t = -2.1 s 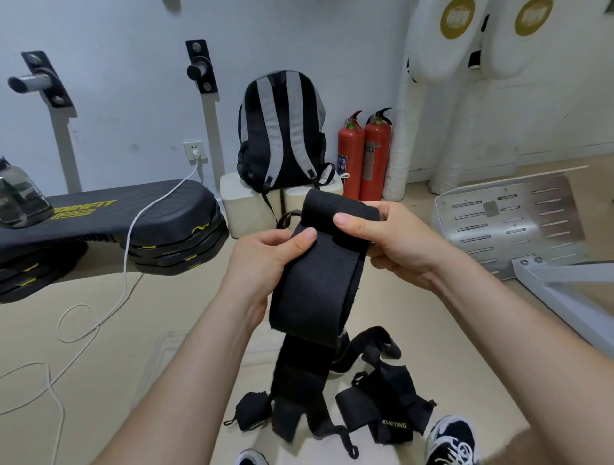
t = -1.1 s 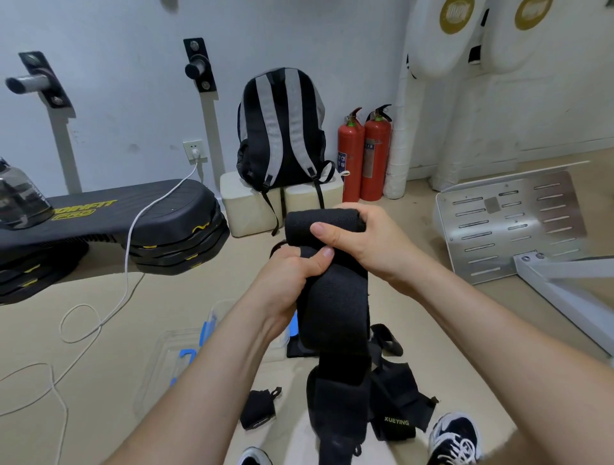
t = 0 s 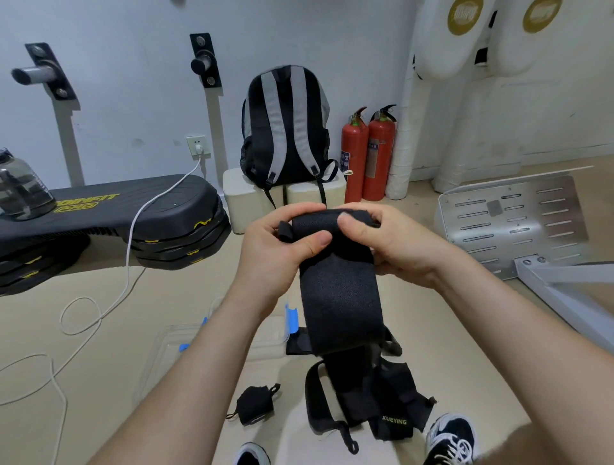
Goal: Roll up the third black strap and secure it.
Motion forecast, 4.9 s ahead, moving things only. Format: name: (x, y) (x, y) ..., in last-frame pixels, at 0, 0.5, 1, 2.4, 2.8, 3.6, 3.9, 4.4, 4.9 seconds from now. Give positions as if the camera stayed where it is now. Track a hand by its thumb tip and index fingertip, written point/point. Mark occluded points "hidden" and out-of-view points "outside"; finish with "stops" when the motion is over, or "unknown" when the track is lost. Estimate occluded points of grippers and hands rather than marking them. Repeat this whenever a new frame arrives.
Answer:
black XTEP wrap strap: (338, 273) (333, 273) (326, 268) (316, 254) (308, 252) (351, 241) (349, 236) (351, 246) (338, 249)
left hand: (329, 238)/(326, 208) (324, 226)/(324, 214) (328, 247)/(324, 215) (316, 243)/(314, 202) (321, 259)/(314, 216) (261, 252)/(297, 236) (322, 269)/(319, 264) (357, 289)/(336, 293) (345, 293)/(333, 301)
right hand: (326, 219)/(322, 226) (328, 246)/(313, 220) (330, 238)/(321, 231) (322, 215)/(316, 216) (331, 235)/(330, 191) (357, 252)/(347, 215) (355, 249)/(344, 210) (351, 230)/(351, 193) (339, 229)/(344, 195)

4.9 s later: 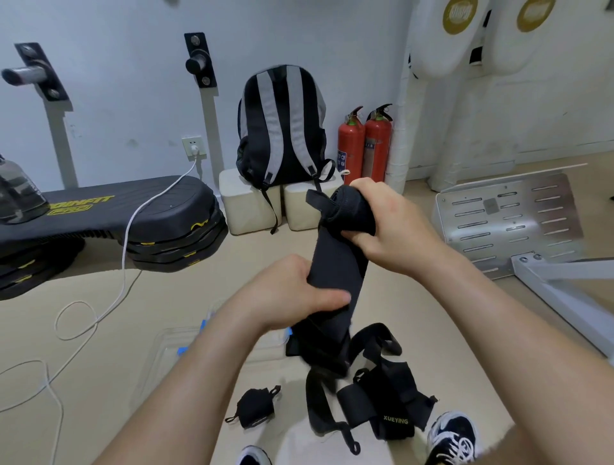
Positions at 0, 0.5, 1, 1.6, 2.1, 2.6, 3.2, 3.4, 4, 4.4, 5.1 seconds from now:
black XTEP wrap strap: (340, 249) (340, 245) (318, 237) (339, 289) (321, 280) (331, 278) (322, 247) (314, 243) (327, 267) (343, 276) (332, 246)
left hand: (348, 294)/(336, 302) (313, 320)/(302, 334) (324, 275)/(298, 226) (344, 267)/(350, 268) (324, 225)/(328, 227) (323, 226)/(316, 218) (304, 215)/(298, 205) (301, 212)/(289, 203) (324, 242)/(310, 216) (333, 268)/(294, 247) (331, 253)/(318, 208)
right hand: (340, 229)/(344, 195) (350, 221)/(360, 191) (328, 237)/(321, 195) (331, 236)/(334, 197) (312, 258)/(303, 212) (315, 243)/(319, 235) (327, 244)/(321, 227) (321, 243)/(325, 250) (319, 211)/(306, 235) (316, 253)/(318, 253) (329, 273)/(322, 260)

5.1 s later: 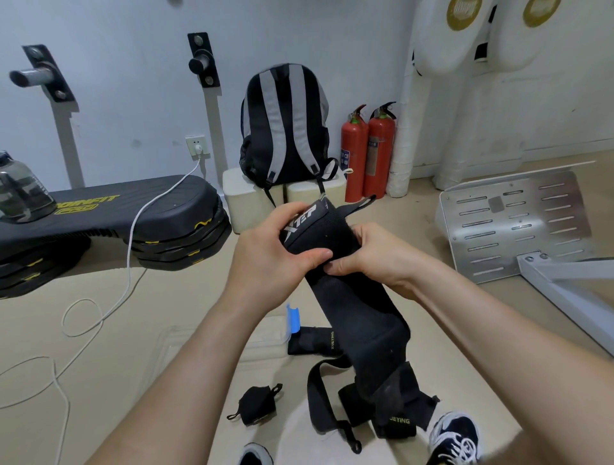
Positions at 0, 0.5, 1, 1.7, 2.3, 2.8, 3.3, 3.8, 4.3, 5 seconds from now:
black XTEP wrap strap: (331, 244) (336, 265) (333, 270) (324, 245) (331, 233) (338, 229) (351, 228) (346, 225) (299, 245) (303, 242)
left hand: (329, 252)/(316, 206) (331, 250)/(319, 199) (334, 257)/(323, 216) (334, 251)/(327, 210) (342, 261)/(345, 252) (336, 248)/(318, 217) (325, 267)/(361, 242) (354, 257)/(371, 243) (288, 206)/(297, 196) (305, 207)/(313, 211)
right hand: (327, 272)/(321, 259) (312, 223)/(308, 229) (319, 234)/(308, 242) (318, 222)/(304, 229) (331, 204)/(328, 195) (337, 217)/(347, 185) (351, 207)/(355, 178) (332, 231)/(330, 201) (306, 258)/(283, 227) (313, 268)/(307, 218)

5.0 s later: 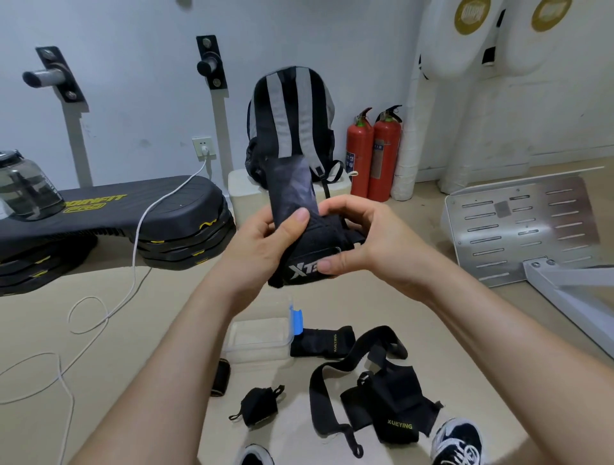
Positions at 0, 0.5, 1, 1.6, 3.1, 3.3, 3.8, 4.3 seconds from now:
black XTEP wrap strap: (309, 244) (335, 242) (340, 233) (329, 250) (308, 245) (308, 251) (305, 257) (313, 263)
left hand: (312, 210)/(319, 214) (341, 251)/(349, 243) (319, 281)/(341, 287) (316, 236)/(319, 238) (290, 207)/(288, 214) (296, 214)/(290, 214) (293, 211)/(294, 222) (302, 235)/(298, 238)
right hand: (318, 271)/(313, 221) (337, 223)/(326, 213) (342, 229)/(346, 212) (322, 257)/(317, 229) (316, 210)/(303, 220) (306, 240)/(306, 218) (304, 261)/(310, 220) (306, 254)/(313, 225)

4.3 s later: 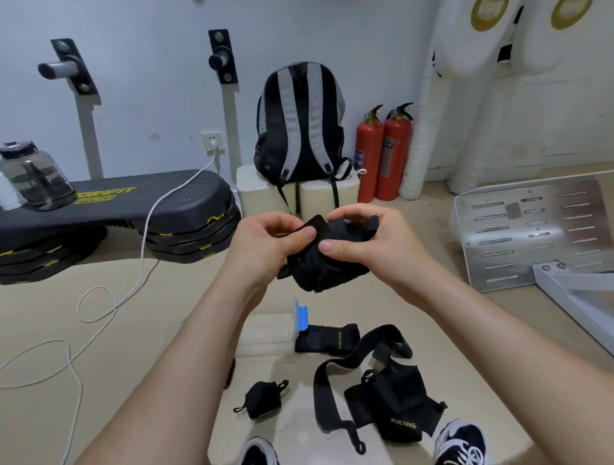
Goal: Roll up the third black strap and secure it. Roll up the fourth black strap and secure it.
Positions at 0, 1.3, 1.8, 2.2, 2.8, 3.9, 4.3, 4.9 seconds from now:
black XTEP wrap strap: (324, 259) (307, 234) (214, 274) (209, 357) (236, 359) (253, 370) stops
black XUEYING wrap strap: (397, 403) (397, 403) (397, 403) (397, 403) (397, 403) (394, 400) (391, 387) (469, 273)
left hand: (314, 231)/(310, 234) (294, 194)/(298, 210) (224, 261)/(219, 254) (217, 356)/(200, 353) (242, 383)/(246, 373) (365, 411)/(365, 379) (366, 382)/(365, 374) (465, 271)/(469, 261)
right hand: (318, 250)/(325, 221) (284, 269)/(295, 218) (224, 308)/(218, 237) (224, 362)/(232, 343) (245, 384)/(236, 372) (415, 418)/(424, 401) (404, 394)/(400, 386) (480, 240)/(468, 236)

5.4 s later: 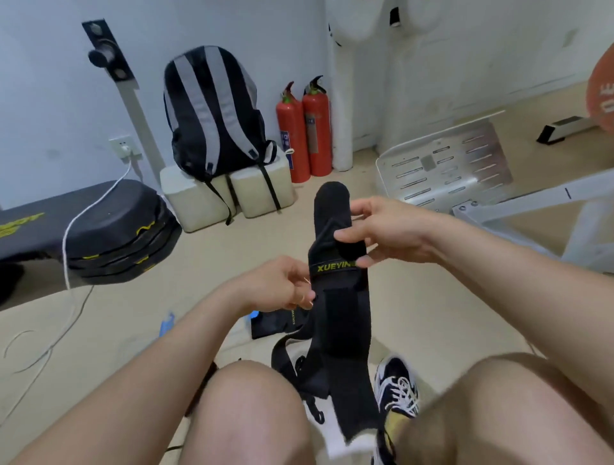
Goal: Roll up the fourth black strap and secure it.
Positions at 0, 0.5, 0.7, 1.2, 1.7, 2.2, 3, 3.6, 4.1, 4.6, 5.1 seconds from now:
black XUEYING wrap strap: (339, 283) (315, 243) (325, 260) (343, 302) (354, 248) (292, 273) (297, 269) (272, 229) (289, 234) (305, 265) (293, 195)
black XUEYING wrap strap: (278, 322) (278, 322) (278, 322) (274, 322) (290, 230) (234, 172) (246, 263) (219, 237) (233, 285) (218, 267) (214, 309)
left hand: (307, 297)/(319, 297) (311, 252)/(317, 249) (295, 248)/(302, 238) (305, 320)/(301, 303) (283, 211)/(286, 191) (192, 144)/(167, 105) (245, 209)/(246, 207) (185, 206)/(207, 212) (244, 254)/(245, 215) (163, 172)/(155, 179) (218, 207)/(215, 206)
right hand: (334, 236)/(325, 231) (311, 228)/(311, 238) (320, 246)/(316, 247) (337, 278)/(324, 281) (320, 246)/(325, 225) (256, 222)/(253, 213) (259, 224)/(260, 231) (270, 218)/(264, 220) (267, 206)/(257, 219) (282, 238)/(275, 242) (274, 192)/(268, 155)

